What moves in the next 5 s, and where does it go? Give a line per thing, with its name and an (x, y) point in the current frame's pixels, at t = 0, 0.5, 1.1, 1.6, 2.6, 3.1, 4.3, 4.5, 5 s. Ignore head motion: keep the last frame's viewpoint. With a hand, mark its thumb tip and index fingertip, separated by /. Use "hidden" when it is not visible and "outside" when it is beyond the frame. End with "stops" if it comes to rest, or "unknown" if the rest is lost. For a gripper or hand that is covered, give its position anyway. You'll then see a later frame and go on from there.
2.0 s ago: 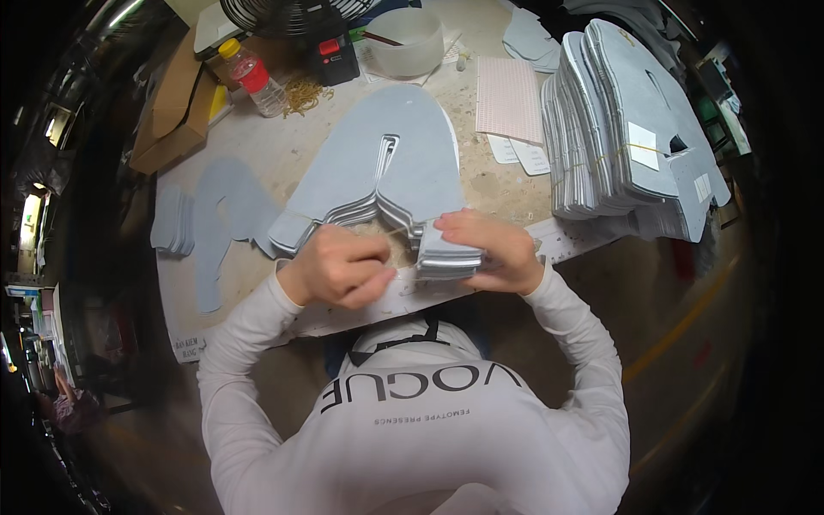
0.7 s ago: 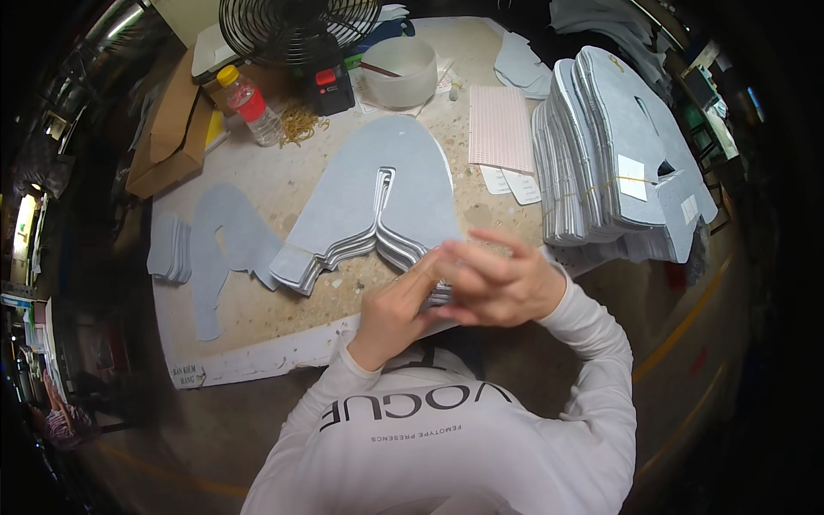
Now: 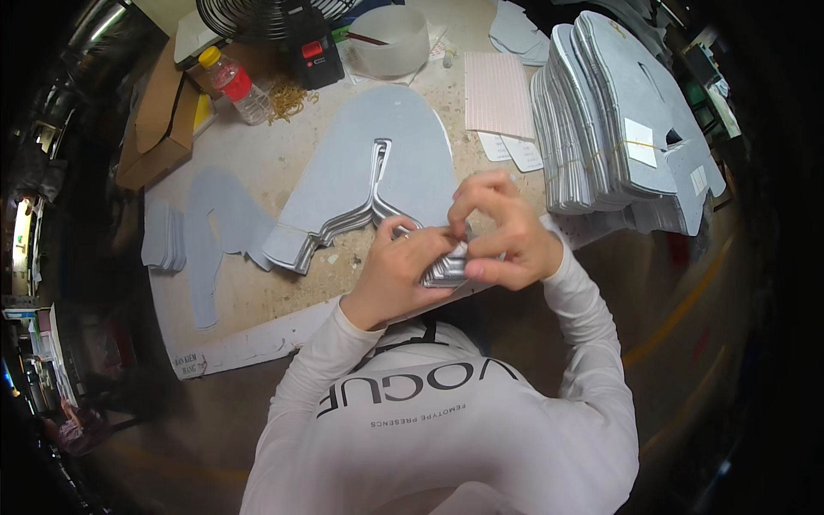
stack of large light-blue U-shaped shoe uppers: (376, 174) (371, 169) (371, 171) (369, 170) (378, 179) (384, 176) (652, 74) stops
thin yellow rubber band: (462, 245) (467, 246) (462, 245) (451, 252) (432, 264) (435, 253) hidden hidden hidden
left hand: (448, 286)/(455, 245) (450, 269)/(447, 220) (442, 287)/(438, 248) (446, 268)/(428, 223) (283, 173)/(290, 201) (322, 176)/(342, 187) (666, 65)/(657, 85) (677, 94)/(666, 106) (179, 176)/(165, 157)
right hand: (465, 273)/(479, 257) (460, 309)/(480, 285) (489, 247)/(493, 238) (445, 302)/(447, 281) (492, 240)/(484, 214) (454, 240)/(458, 202) (724, 127)/(713, 113) unknown

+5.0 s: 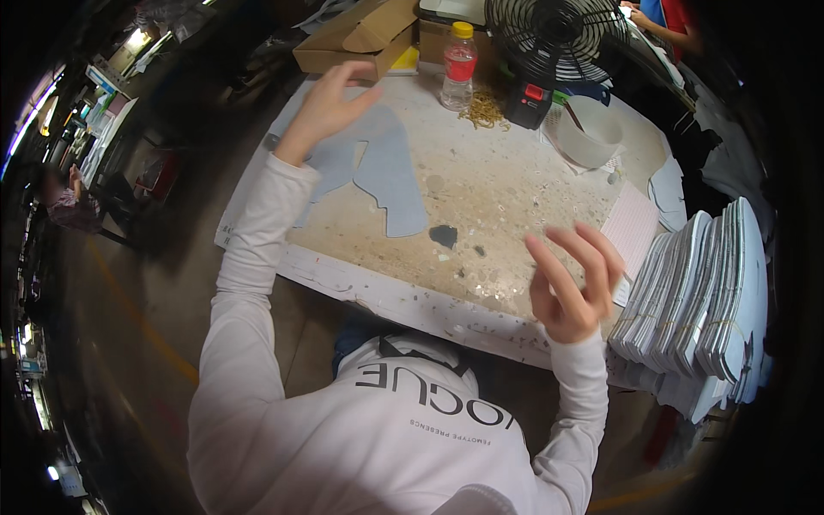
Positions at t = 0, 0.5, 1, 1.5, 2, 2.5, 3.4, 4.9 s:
stack of small light-blue fabric pieces: (314, 127) (307, 128) (306, 125) (305, 116) (514, 98) (515, 168) stops
pink-and-white sticker sheet: hidden hidden hidden hidden hidden (609, 161) (666, 136) (474, 258)
left hand: (376, 94)/(374, 69) (298, 165)/(307, 121) (294, 153)/(305, 119) (288, 132)/(295, 98) (459, 100)/(499, 72) (514, 157)/(537, 128) (572, 130)/(574, 117) (476, 221)/(474, 217)
right hand: (551, 267)/(532, 240) (465, 216)/(454, 204) (473, 209)/(463, 196) (471, 209)/(463, 198) (533, 180)/(527, 168) (587, 165)/(606, 162) (689, 173)/(692, 164) (532, 225)/(529, 223)

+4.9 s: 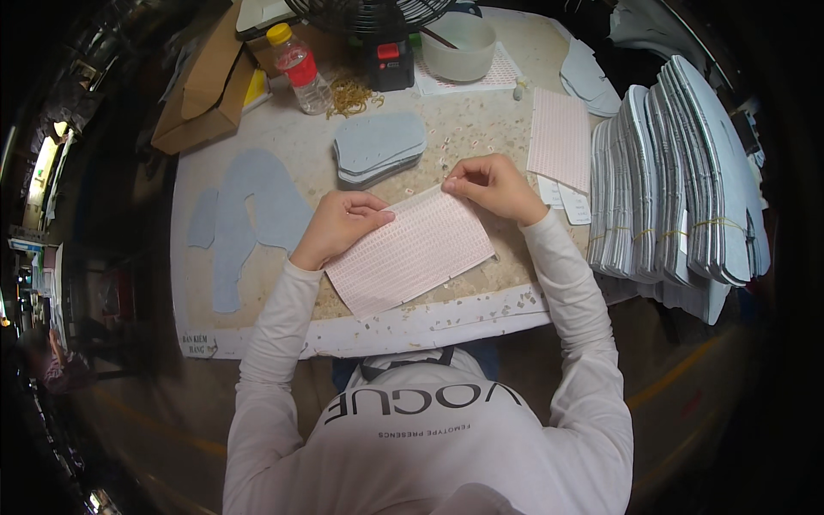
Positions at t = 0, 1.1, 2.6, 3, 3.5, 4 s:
pink-and-white sticker sheet: (409, 251) (403, 267) (409, 276) (420, 270) stops
left hand: (390, 219)/(387, 213) (397, 220)/(395, 222) (403, 231)/(406, 230) (349, 112)/(347, 102) (341, 135)/(342, 141) (406, 184)/(391, 152)
right hand: (450, 191)/(448, 189) (422, 213)/(403, 190) (411, 223)/(392, 178) (460, 158)/(457, 131) (464, 148)/(456, 137) (413, 156)/(420, 153)

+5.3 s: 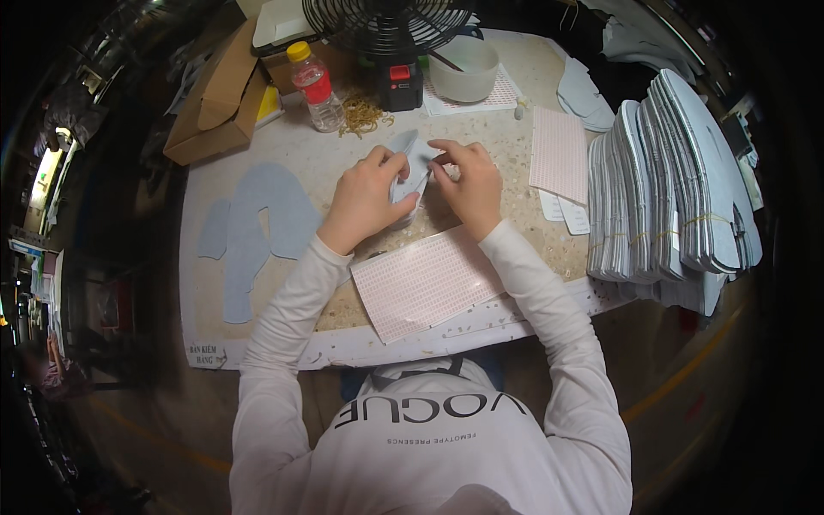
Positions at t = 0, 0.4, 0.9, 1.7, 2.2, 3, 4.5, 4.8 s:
pink-and-white sticker sheet: (429, 282) (429, 282) (429, 282) (429, 282) (429, 282) (429, 282) (420, 253) (416, 249)
left hand: (412, 196)/(403, 174) (415, 196)/(405, 172) (419, 200)/(407, 177) (407, 187)/(403, 169) (414, 194)/(405, 177) (405, 190)/(398, 174) (384, 228)/(383, 226) (384, 222)/(385, 223)
right hand: (433, 169)/(431, 144) (432, 164)/(426, 141) (432, 174)/(432, 136) (435, 166)/(439, 146) (435, 168)/(436, 151) (439, 153)/(439, 133) (438, 213)/(442, 208) (429, 205)/(428, 197)

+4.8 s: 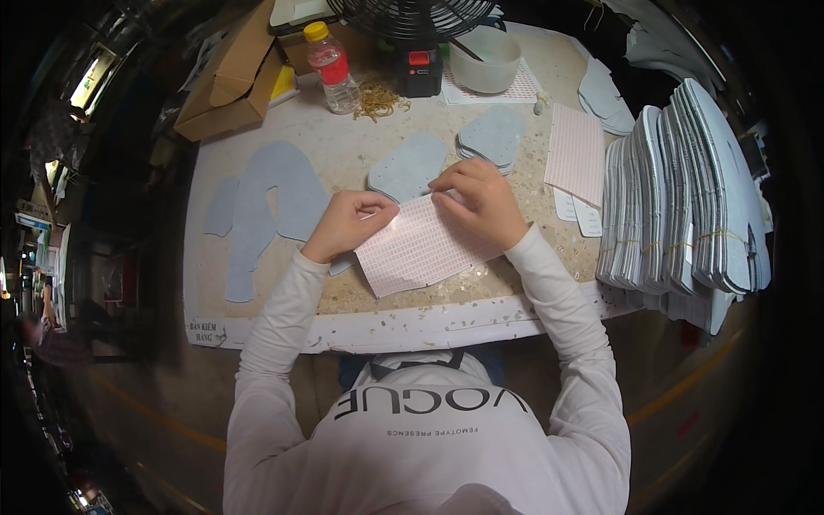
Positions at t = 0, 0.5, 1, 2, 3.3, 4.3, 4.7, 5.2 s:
stack of small light-blue fabric pieces: (407, 169) (407, 169) (407, 169) (407, 169) (422, 167) stops
pink-and-white sticker sheet: (425, 242) (425, 246) (428, 249) (430, 271) stops
left hand: (394, 212)/(395, 214) (397, 214)/(397, 217) (399, 216)/(399, 219) (396, 195)/(392, 191) (426, 187)/(419, 166) (420, 181)/(416, 165) (425, 187)/(423, 169) (423, 189)/(422, 173)
right hand: (441, 198)/(440, 189) (435, 206)/(427, 188) (429, 215)/(410, 174) (445, 169)/(446, 166) (439, 167)/(440, 142) (448, 162)/(447, 139) (445, 164)/(446, 142) (445, 166)/(449, 151)

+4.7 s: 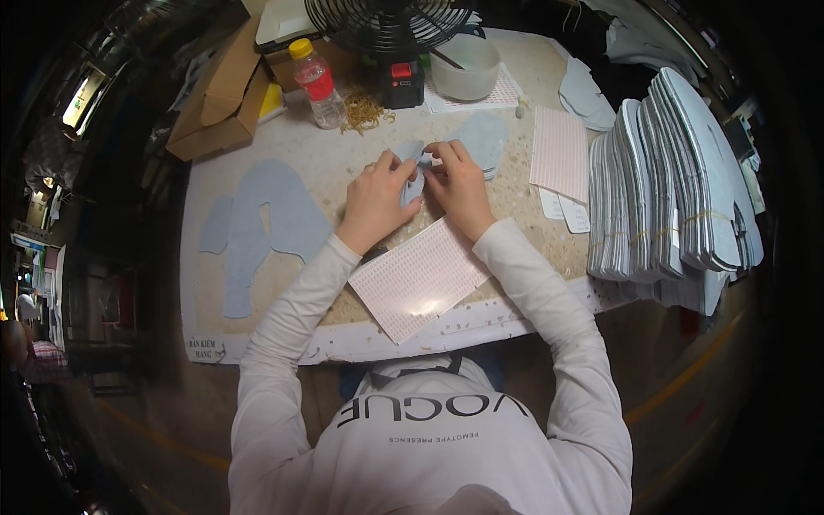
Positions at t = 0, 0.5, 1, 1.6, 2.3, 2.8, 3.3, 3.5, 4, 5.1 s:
stack of small light-blue fabric pieces: (409, 175) (411, 176) (408, 175) (408, 174) (391, 186) stops
pink-and-white sticker sheet: (421, 277) (421, 277) (421, 277) (421, 277) (421, 277) (437, 244) (428, 257) (424, 262) (418, 263) (417, 266)
thin batch of small light-blue fabric pieces: hidden hidden hidden hidden (411, 156) (476, 130) stops
left hand: (413, 196)/(410, 179) (411, 198)/(409, 182) (415, 198)/(410, 184) (414, 200)/(409, 185) (370, 275)/(359, 256) (372, 229)/(373, 223) (382, 234)/(382, 230) (394, 245)/(392, 237) (386, 228)/(392, 233) (391, 236)/(394, 237)
right hand: (431, 172)/(431, 151) (431, 174)/(435, 159) (429, 177)/(429, 162) (429, 175)/(426, 164) (438, 148)/(451, 117) (491, 129)/(493, 115) (412, 233)/(402, 211) (408, 235)/(397, 217) (402, 232)/(403, 226) (399, 228)/(401, 221)

